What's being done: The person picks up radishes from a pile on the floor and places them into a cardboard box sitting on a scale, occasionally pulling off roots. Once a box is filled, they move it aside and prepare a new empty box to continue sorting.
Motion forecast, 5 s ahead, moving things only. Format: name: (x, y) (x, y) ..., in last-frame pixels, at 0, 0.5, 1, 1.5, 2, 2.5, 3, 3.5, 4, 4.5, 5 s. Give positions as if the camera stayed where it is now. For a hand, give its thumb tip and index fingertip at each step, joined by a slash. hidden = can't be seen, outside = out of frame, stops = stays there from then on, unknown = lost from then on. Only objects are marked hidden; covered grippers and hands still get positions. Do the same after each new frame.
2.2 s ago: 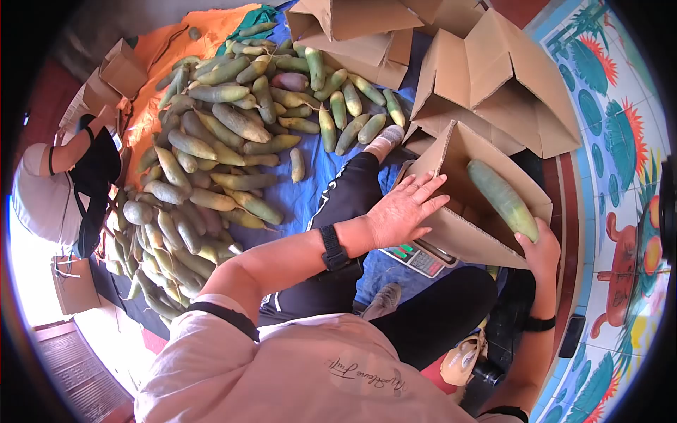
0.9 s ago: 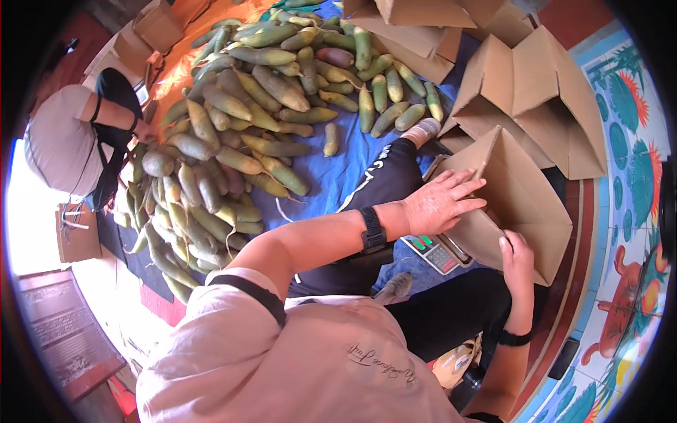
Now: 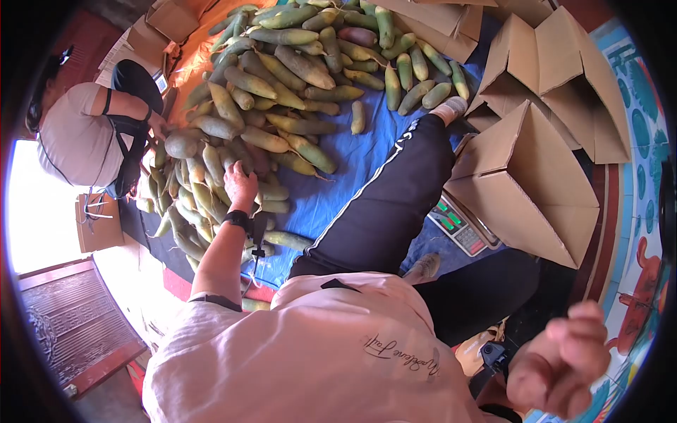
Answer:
thick grey-green radish with yellow end: (230, 160) (230, 160) (230, 160) (230, 160) (230, 160) (230, 160) (230, 160) (232, 166) (232, 162) (243, 161) (434, 214)
left hand: (253, 174)/(242, 160) (246, 161)/(230, 150) (228, 408)/(147, 413) outside outside outside/(397, 380) (341, 199)/(340, 145) (249, 180)/(224, 176) (246, 169)/(234, 179) (242, 161)/(252, 168) (391, 219)/(403, 217)

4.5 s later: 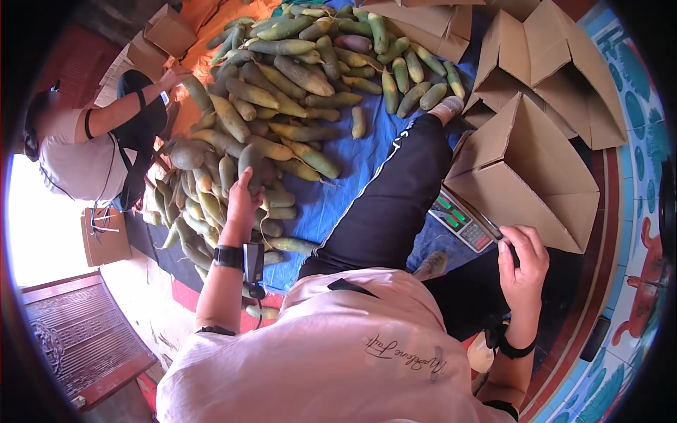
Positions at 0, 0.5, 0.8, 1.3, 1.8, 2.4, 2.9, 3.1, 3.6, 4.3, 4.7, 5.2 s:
thick grey-green radish with yellow end: (250, 167) (432, 194) (485, 236) (564, 188) (531, 184) hidden hidden hidden hidden hidden hidden hidden
green radish with long thin root: (226, 174) (226, 174) (226, 174) (226, 174) (226, 174) (226, 174) (226, 174) (226, 174) (226, 174) (226, 169) (356, 145) (524, 232)
left hand: (249, 167)/(259, 174) (395, 207)/(407, 208) (470, 229)/(472, 233) (499, 197)/(512, 158) (485, 198)/(509, 164) (464, 187)/(489, 153) (279, 191)/(260, 183) (270, 195)/(249, 196) (271, 203)/(274, 214) (238, 171)/(240, 182) (302, 177)/(287, 208) (479, 258)/(471, 223)
right hand: (505, 243)/(506, 229) (501, 251)/(524, 215) (503, 254)/(532, 220) (572, 222)/(590, 208) (542, 198)/(547, 193) (551, 198)/(549, 199) (558, 234)/(566, 221) (556, 241)/(563, 228) (550, 245)/(554, 234) (543, 241)/(545, 233) (503, 240)/(525, 214) (514, 235)/(547, 211)

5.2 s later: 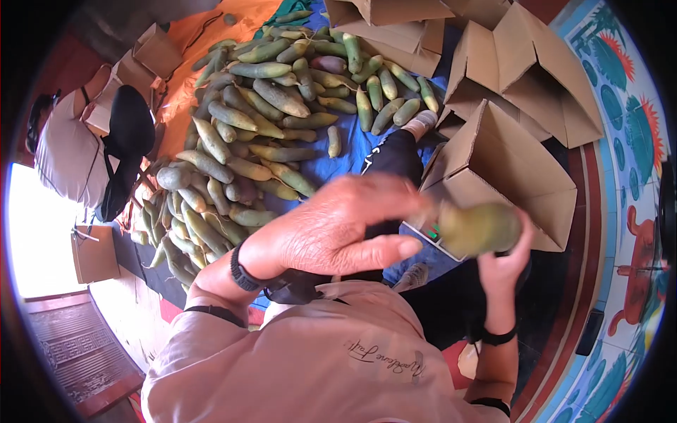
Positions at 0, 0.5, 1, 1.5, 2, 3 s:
green radish with long thin root: (479, 228) (533, 182) (504, 186) hidden hidden hidden
left hand: (417, 250)/(414, 220) (341, 295)/(435, 262) (341, 196)/(406, 196) (339, 202)/(402, 208) (302, 250)/(374, 268) (219, 322)/(272, 371)
right hand: (481, 237)/(513, 210) (545, 203)/(560, 189) (517, 188)/(525, 183) (522, 192)/(523, 189) (527, 199)/(530, 195) (529, 234)/(534, 224)

